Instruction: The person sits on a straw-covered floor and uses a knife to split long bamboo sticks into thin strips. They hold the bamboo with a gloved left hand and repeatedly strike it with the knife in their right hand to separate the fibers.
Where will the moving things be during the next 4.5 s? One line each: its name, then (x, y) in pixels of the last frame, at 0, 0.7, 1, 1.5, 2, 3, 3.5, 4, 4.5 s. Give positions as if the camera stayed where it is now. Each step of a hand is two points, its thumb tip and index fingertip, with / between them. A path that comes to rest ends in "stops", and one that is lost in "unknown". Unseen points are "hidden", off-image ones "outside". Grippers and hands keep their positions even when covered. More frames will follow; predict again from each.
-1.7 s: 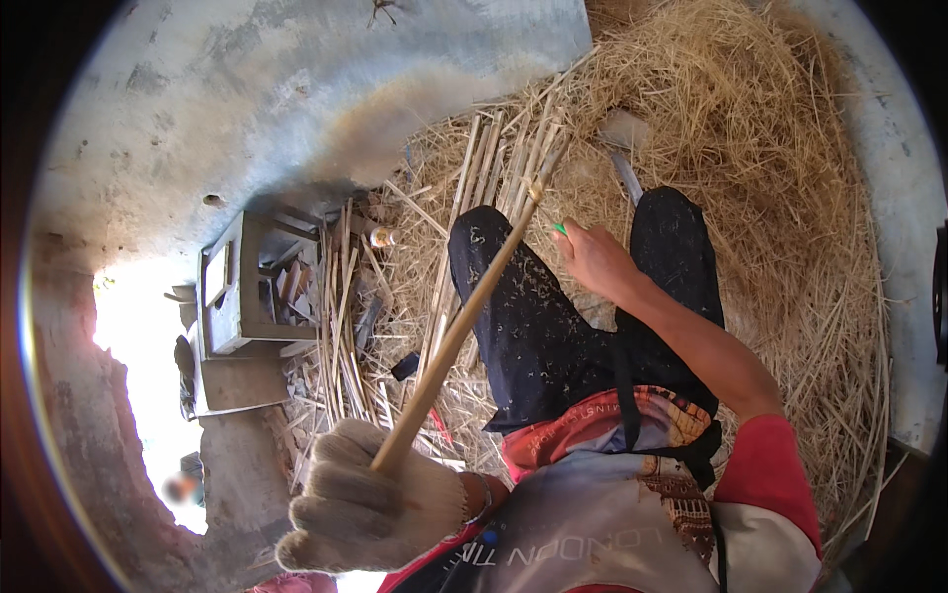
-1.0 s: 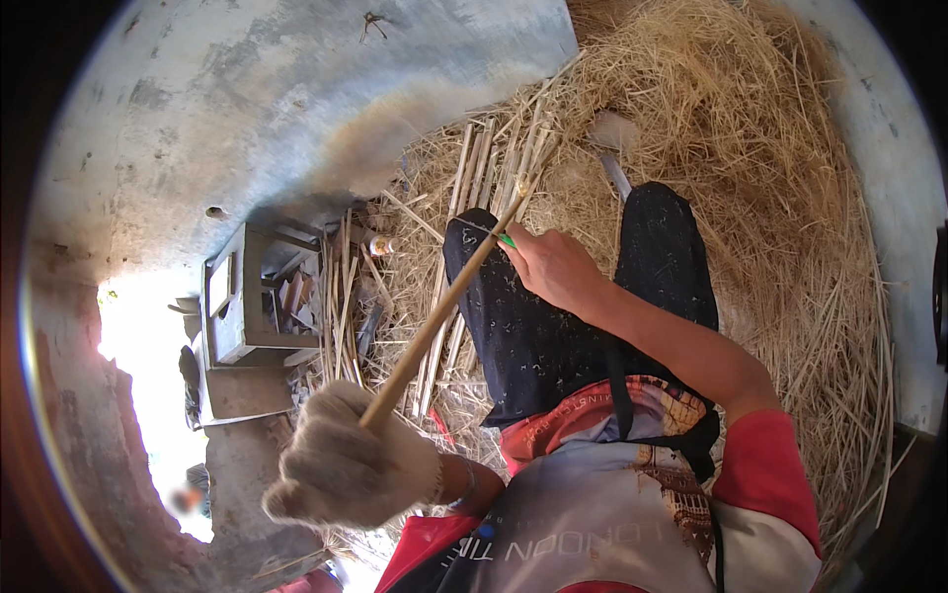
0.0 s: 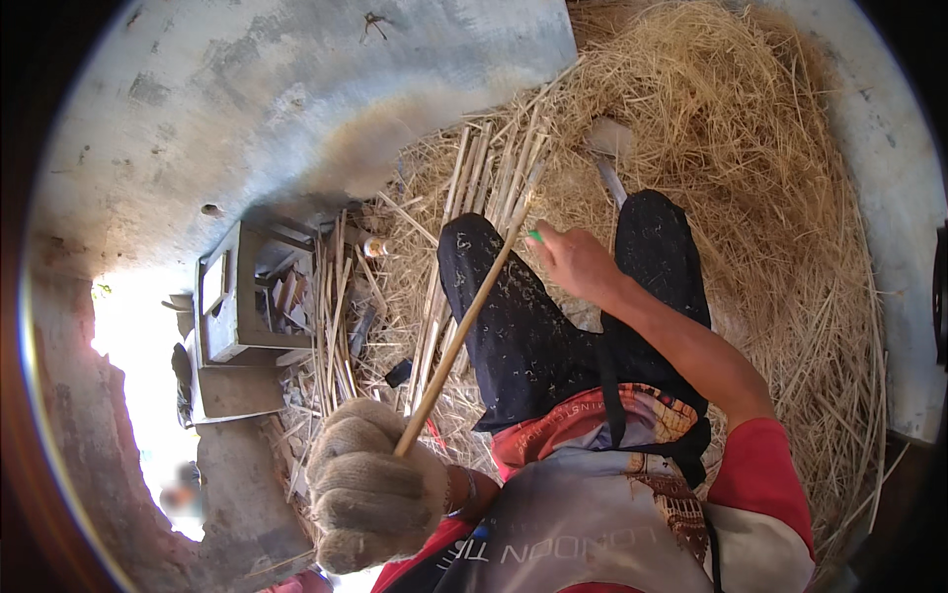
long bamboo strip: (481, 298) (488, 292) (492, 295) (461, 302) (482, 313) (335, 181) (354, 131) (310, 164) (447, 240)
green-handled knife: (532, 233) (533, 260) (544, 245) (506, 298) (496, 414) (575, 231) (547, 243) (487, 230) (447, 252)
left hand: (370, 518)/(418, 509) (453, 517)/(453, 512) (467, 525)/(469, 518) (449, 519)/(458, 508) (429, 536)/(444, 521) (135, 204)/(169, 191) (147, 122)/(170, 119) (121, 157)/(182, 165) (340, 487)/(334, 401)
right hand: (534, 246)/(544, 239) (527, 272)/(537, 266) (540, 256)/(554, 255) (501, 314)/(514, 306) (505, 412)/(515, 389) (565, 243)/(573, 234) (546, 258)/(554, 258) (488, 248)/(501, 247) (465, 277)/(490, 268)

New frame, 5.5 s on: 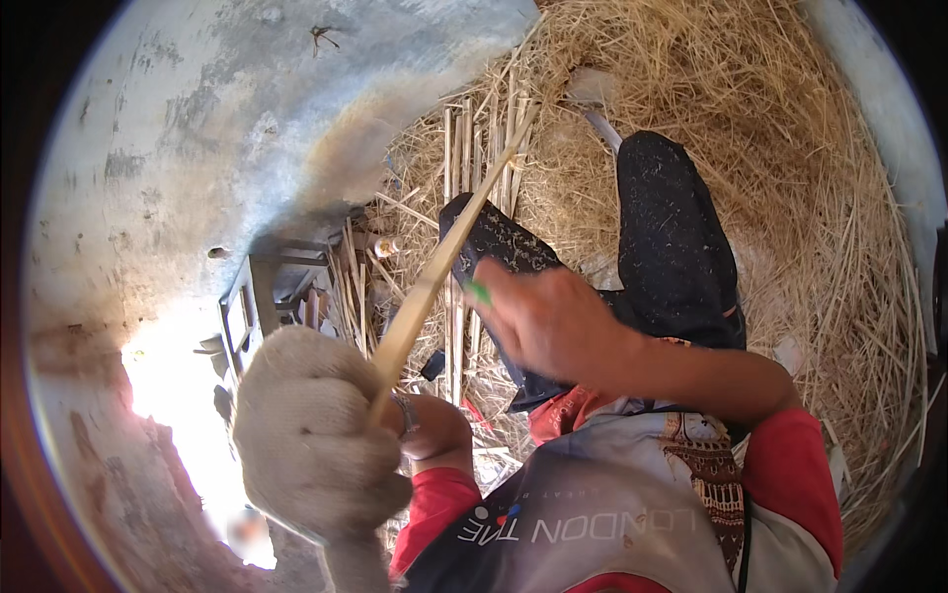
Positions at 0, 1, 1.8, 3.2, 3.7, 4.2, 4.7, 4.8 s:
long bamboo strip: (449, 249) (410, 261) (413, 241) (418, 239) (414, 247) (430, 235) (417, 239) (413, 242)
green-handled knife: (470, 288) (451, 269) (497, 195) (457, 222) (448, 234) (507, 192) (449, 241) (473, 209)
left hand: (421, 483)/(408, 485) (374, 486)/(356, 475) (283, 489)/(322, 446) (250, 490)/(318, 440) (293, 520)/(328, 436) (376, 454)/(351, 447) (262, 462)/(314, 422) (256, 466)/(312, 424)
right hand: (487, 293)/(505, 279) (468, 263)/(485, 253) (494, 203)/(506, 202) (468, 222)/(482, 215) (462, 253)/(474, 239) (494, 211)/(502, 204) (455, 250)/(469, 241) (476, 223)/(489, 217)

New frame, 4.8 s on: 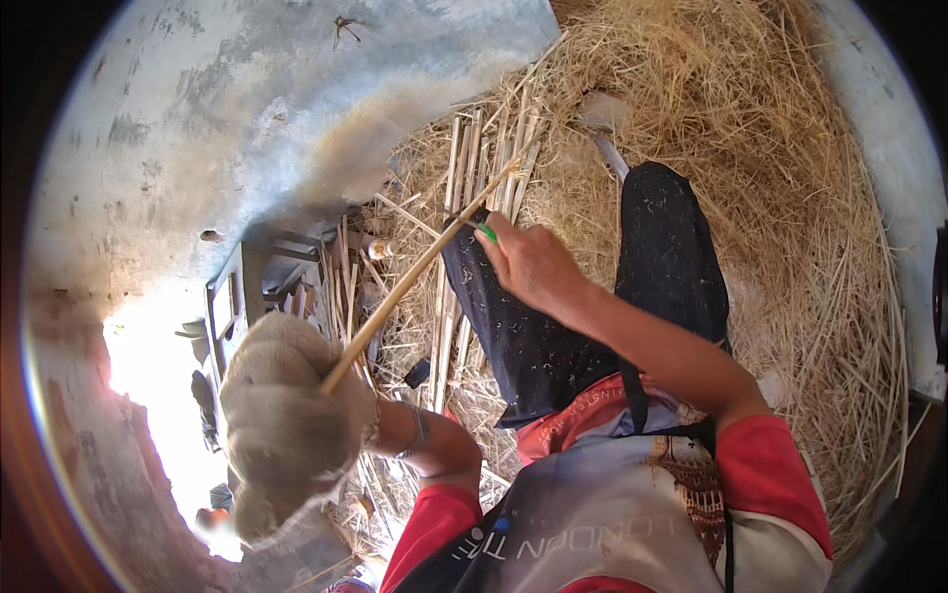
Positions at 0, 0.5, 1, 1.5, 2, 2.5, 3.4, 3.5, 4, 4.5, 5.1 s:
long bamboo strip: (428, 256) (441, 249) (443, 237) (446, 236) (464, 229) (462, 224) (462, 248) (424, 276) (410, 326) (336, 102) (360, 42)
green-handled knife: (480, 227) (496, 201) (480, 211) (518, 182) (501, 215) (498, 215) (578, 215) (552, 228) (502, 300) (523, 268) (550, 273)
left hand: (252, 474)/(310, 433) (266, 491)/(320, 437) (275, 485)/(324, 436) (289, 471)/(336, 432) (386, 488)/(362, 468) (373, 478)/(340, 440) (419, 465)/(404, 449) (412, 473)/(385, 437) (335, 452)/(283, 421) (126, 103)/(155, 93) (155, 12)/(165, 18)
right hand: (482, 241)/(495, 235) (495, 218)/(504, 214) (494, 222)/(503, 209) (523, 197)/(532, 192) (503, 240)/(510, 228) (509, 213)/(518, 214) (558, 232)/(567, 226) (552, 244)/(562, 241) (505, 330)/(521, 318) (523, 290)/(531, 278) (548, 295)/(554, 283)

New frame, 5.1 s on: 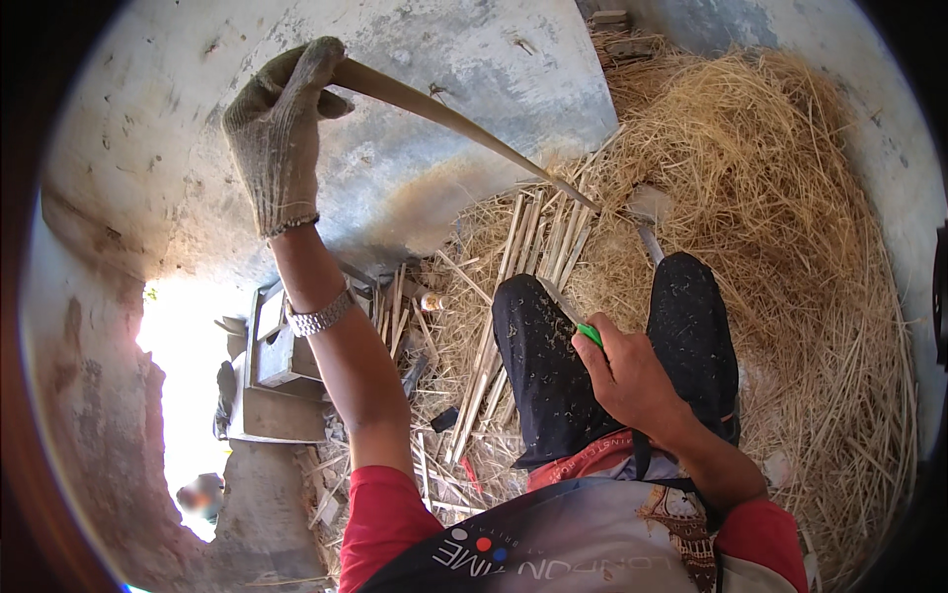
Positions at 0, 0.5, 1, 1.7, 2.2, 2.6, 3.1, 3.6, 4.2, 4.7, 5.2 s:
long bamboo strip: (474, 132) (486, 149) (565, 306) (563, 311) (549, 310) (537, 309) (512, 309) (513, 322) (529, 310) (526, 312) (553, 318)
green-handled knife: (581, 326) (583, 322) (527, 414) (550, 352) (550, 326) (532, 347) (513, 340) (530, 321) (536, 324) (532, 325) (504, 367)
left hand: (330, 48)/(327, 53) (339, 76)/(347, 73) (499, 440)/(508, 416) (503, 405)/(483, 381) (477, 386)/(444, 365) (458, 382)/(428, 360) (446, 389)/(418, 360) (443, 402)/(417, 371) (448, 402)/(424, 357) (444, 417)/(427, 367) (460, 425)/(440, 384)
right hand: (577, 342)/(583, 335) (580, 335)/(587, 329) (541, 425)/(560, 415) (545, 369)/(564, 369) (541, 358)/(557, 353) (525, 365)/(542, 360) (507, 366)/(527, 363) (523, 345)/(542, 342) (527, 346)/(548, 347) (524, 346)/(537, 341) (510, 374)/(532, 368)

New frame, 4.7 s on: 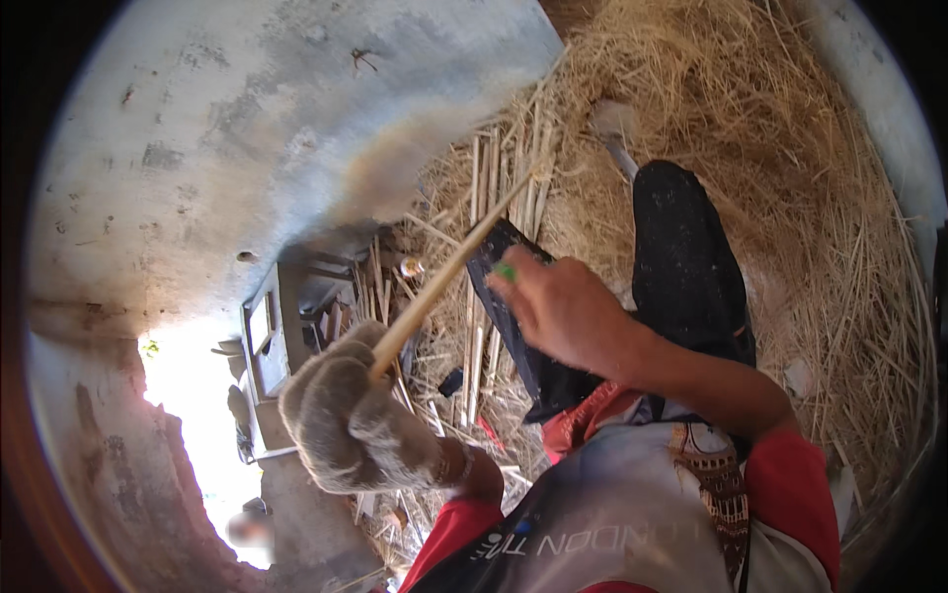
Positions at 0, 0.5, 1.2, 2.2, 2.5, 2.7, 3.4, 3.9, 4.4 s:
long bamboo strip: (458, 259) (499, 259) (505, 260) (493, 256) (491, 263) (500, 261) (500, 278) (506, 265) (505, 248)
green-handled knife: (499, 268) (474, 325) (484, 301) (463, 346) (479, 317) (551, 272) (528, 275) (497, 298) (528, 227)
left hand: (380, 417)/(354, 357) (406, 420)/(377, 372) (436, 424)/(395, 386) (434, 424)/(417, 398) (444, 402)/(410, 373) (447, 384)/(414, 361) (475, 398)/(439, 384) (465, 392)/(435, 374) (451, 372)/(425, 350)
right hand: (495, 295)/(510, 286) (482, 332)/(507, 318) (505, 307)/(521, 290) (491, 347)/(507, 330) (504, 320)/(516, 301) (547, 285)/(563, 280) (524, 309)/(546, 306) (505, 305)/(527, 294) (520, 249)/(536, 243)

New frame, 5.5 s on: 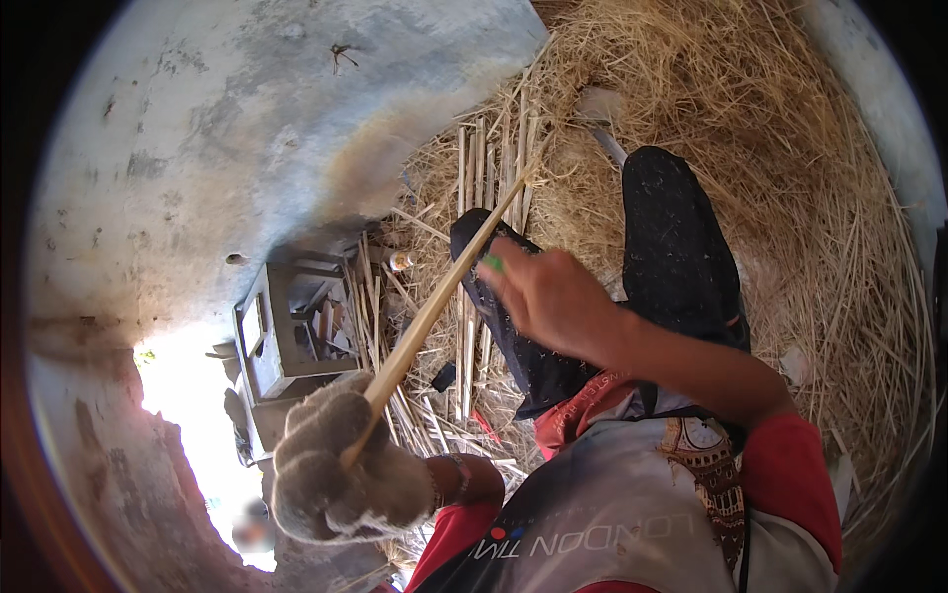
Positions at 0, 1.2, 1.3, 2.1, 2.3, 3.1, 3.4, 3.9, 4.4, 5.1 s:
long bamboo strip: (452, 279) (441, 272) (435, 273) (438, 264) (426, 258) (413, 253) (420, 252) (432, 238) (397, 256) (426, 248)
green-handled knife: (487, 259) (514, 229) (500, 238) (478, 258) (475, 231) (469, 232) (449, 243) (514, 196) (465, 217) (476, 213)
left hand: (335, 437)/(332, 410) (308, 409)/(293, 392) (307, 413)/(293, 393) (292, 455)/(275, 424) (280, 446)/(266, 419) (275, 402)/(267, 384) (278, 415)/(270, 396) (274, 407)/(266, 393) (259, 395)/(254, 384) (271, 399)/(264, 389)
right hand: (491, 284)/(505, 268) (512, 242)/(528, 238) (504, 254)/(521, 249) (485, 259)/(505, 257) (481, 244)/(499, 242) (484, 234)/(488, 225) (464, 249)/(473, 237) (502, 212)/(515, 210) (482, 220)/(489, 212) (473, 227)/(481, 219)

